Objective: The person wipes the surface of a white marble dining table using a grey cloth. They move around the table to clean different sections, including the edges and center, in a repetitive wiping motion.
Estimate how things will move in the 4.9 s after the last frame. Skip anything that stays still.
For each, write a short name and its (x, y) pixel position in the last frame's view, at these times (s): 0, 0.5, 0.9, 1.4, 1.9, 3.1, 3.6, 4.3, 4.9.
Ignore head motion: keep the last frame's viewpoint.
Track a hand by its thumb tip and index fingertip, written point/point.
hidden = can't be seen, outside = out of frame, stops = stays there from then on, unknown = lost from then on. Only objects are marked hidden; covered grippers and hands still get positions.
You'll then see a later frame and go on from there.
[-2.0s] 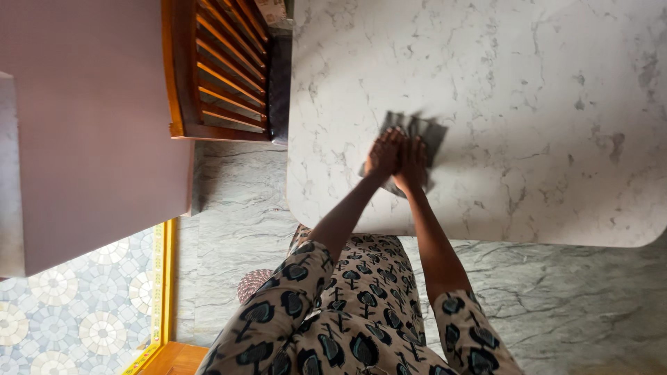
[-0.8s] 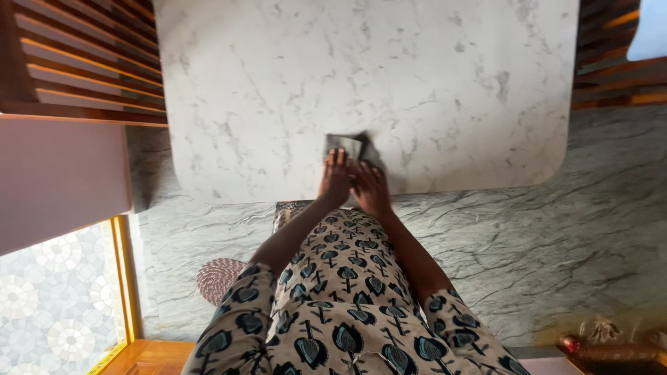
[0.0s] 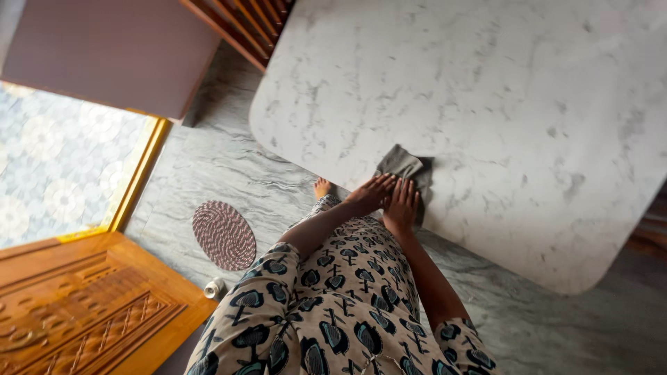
grey cloth: (403, 179) (310, 148) (305, 146) (393, 128) (403, 149) (374, 106) (375, 99) (418, 30) outside
left hand: (391, 203)/(396, 179) (305, 174)/(302, 154) (297, 177)/(291, 155) (379, 144)/(389, 122) (389, 173)/(398, 153) (357, 117)/(380, 102) (359, 111)/(378, 82) (390, 40)/(414, 13) outside
right hand: (386, 193)/(401, 177) (302, 165)/(309, 143) (300, 173)/(296, 151) (380, 142)/(394, 124) (390, 173)/(395, 156) (350, 111)/(380, 103) (349, 107)/(383, 88) (393, 37)/(422, 17) outside

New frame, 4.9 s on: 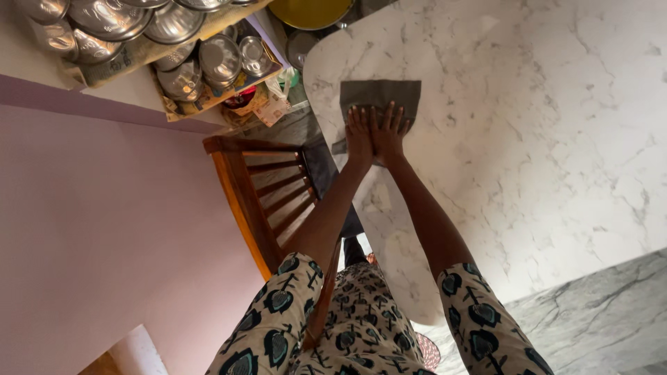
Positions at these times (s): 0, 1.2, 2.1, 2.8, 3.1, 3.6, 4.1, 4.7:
grey cloth: (379, 115) (341, 144) (437, 269) (435, 272) (431, 275) (396, 281) (375, 302) (349, 254)
left hand: (367, 136)/(362, 104) (338, 168)/(330, 145) (426, 282)/(437, 264) (423, 281)/(435, 261) (419, 283)/(431, 264) (366, 292)/(395, 274) (352, 328)/(373, 298) (327, 284)/(343, 249)
right hand: (366, 140)/(374, 107) (335, 179)/(333, 146) (423, 288)/(442, 267) (424, 287)/(444, 269) (420, 285)/(440, 270) (367, 298)/(400, 283) (346, 322)/(377, 306) (322, 276)/(352, 252)

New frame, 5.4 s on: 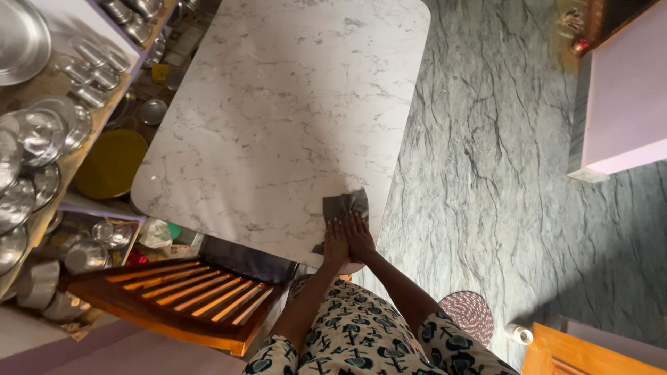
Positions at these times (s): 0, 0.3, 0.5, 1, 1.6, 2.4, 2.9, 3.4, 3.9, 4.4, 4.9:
grey cloth: (345, 217) (342, 219) (341, 218) (349, 210) (398, 171) (410, 116) (415, 108) (419, 143) (428, 146) (393, 224) (409, 238)
left hand: (357, 253)/(341, 217) (357, 254)/(337, 220) (350, 243)/(337, 215) (356, 228)/(342, 204) (406, 197)/(392, 175) (418, 133)/(403, 113) (422, 129)/(409, 108) (448, 153)/(413, 146) (457, 158)/(422, 148) (427, 224)/(387, 234) (419, 246)/(400, 249)
right hand: (344, 247)/(344, 217) (341, 247)/(339, 216) (341, 241)/(339, 215) (351, 231)/(350, 206) (402, 192)/(402, 169) (412, 133)/(409, 110) (420, 133)/(408, 111) (436, 164)/(417, 148) (450, 166)/(429, 148) (421, 243)/(392, 228) (449, 239)/(417, 237)

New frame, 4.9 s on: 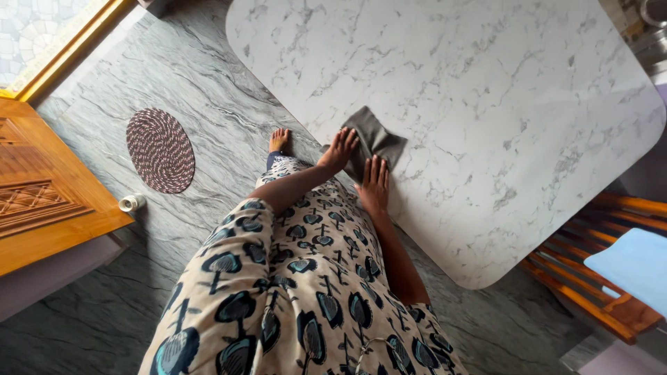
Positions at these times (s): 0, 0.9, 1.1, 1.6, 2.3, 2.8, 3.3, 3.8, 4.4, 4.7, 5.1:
grey cloth: (369, 146) (287, 69) (276, 55) (300, 70) (339, 102) (294, 86) (335, 113) (320, 71) (292, 82) (349, 130) (367, 161)
left hand: (353, 152)/(361, 131) (261, 88)/(271, 57) (251, 79)/(260, 39) (302, 99)/(308, 74) (324, 132)/(343, 99) (289, 121)/(294, 85) (320, 142)/(341, 98) (309, 91)/(325, 60) (288, 106)/(289, 76) (336, 145)/(351, 123) (359, 167)/(378, 152)
right hand: (353, 185)/(371, 156) (265, 105)/(286, 78) (254, 93)/(270, 62) (290, 112)/(302, 92) (314, 134)/(338, 112) (282, 129)/(298, 105) (318, 138)/(341, 121) (309, 83)/(328, 61) (288, 107)/(294, 84) (328, 145)/(351, 133) (347, 165)/(375, 161)

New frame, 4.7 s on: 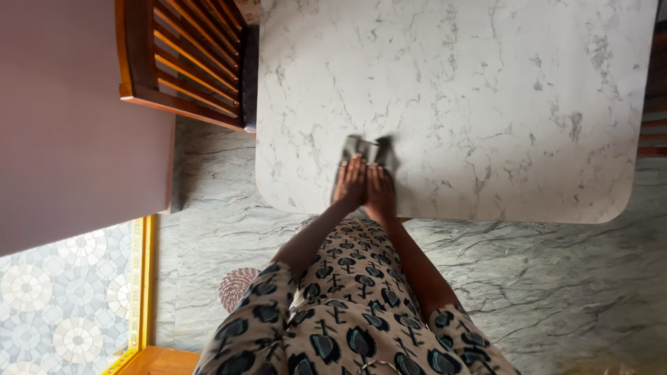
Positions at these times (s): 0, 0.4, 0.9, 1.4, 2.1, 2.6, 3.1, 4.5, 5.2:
grey cloth: (366, 167) (401, 177) (287, 145) (299, 180) (455, 186) (420, 147) (341, 124) (266, 145) (374, 138)
left hand: (365, 186)/(362, 160) (398, 187)/(403, 164) (291, 161)/(277, 137) (308, 193)/(290, 176) (456, 205)/(458, 176) (418, 154)/(418, 128) (340, 132)/(333, 109) (273, 158)/(253, 134) (375, 153)/(374, 124)
right hand: (360, 192)/(370, 168) (387, 194)/(408, 172) (293, 160)/(286, 137) (307, 203)/(304, 182) (450, 205)/(465, 184) (411, 159)/(425, 136) (340, 140)/(342, 112) (276, 158)/(265, 140) (375, 159)/(379, 134)

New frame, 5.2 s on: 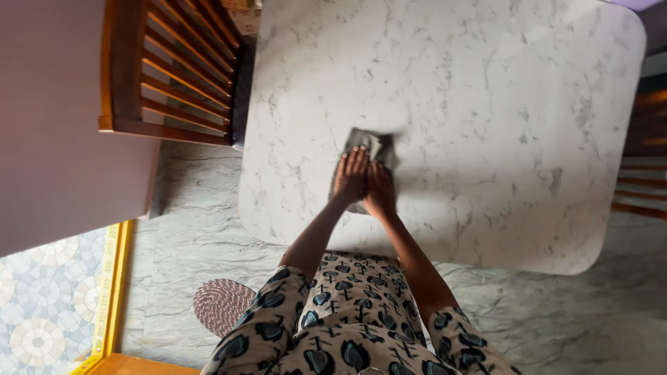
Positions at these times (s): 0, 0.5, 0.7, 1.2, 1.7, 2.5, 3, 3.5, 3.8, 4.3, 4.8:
grey cloth: (366, 165) (415, 196) (379, 163) (265, 183) (290, 199) (470, 221) (409, 213) (383, 207) (433, 211) (510, 237) (547, 246)
left hand: (366, 179)/(366, 151) (409, 210)/(422, 180) (379, 178)/(381, 146) (270, 198)/(253, 170) (300, 220)/(281, 195) (464, 237)/(471, 211) (401, 228)/(404, 204) (387, 228)/(380, 201) (429, 235)/(432, 205) (501, 257)/(511, 227) (539, 265)/(552, 239)
right hand: (365, 184)/(371, 162) (400, 204)/(423, 188) (371, 176)/(385, 152) (267, 200)/(267, 176) (296, 225)/(296, 202) (463, 240)/(479, 223) (400, 234)/(413, 210) (382, 231)/(389, 207) (428, 236)/(441, 215) (505, 257)/(523, 239) (540, 267)/(561, 250)

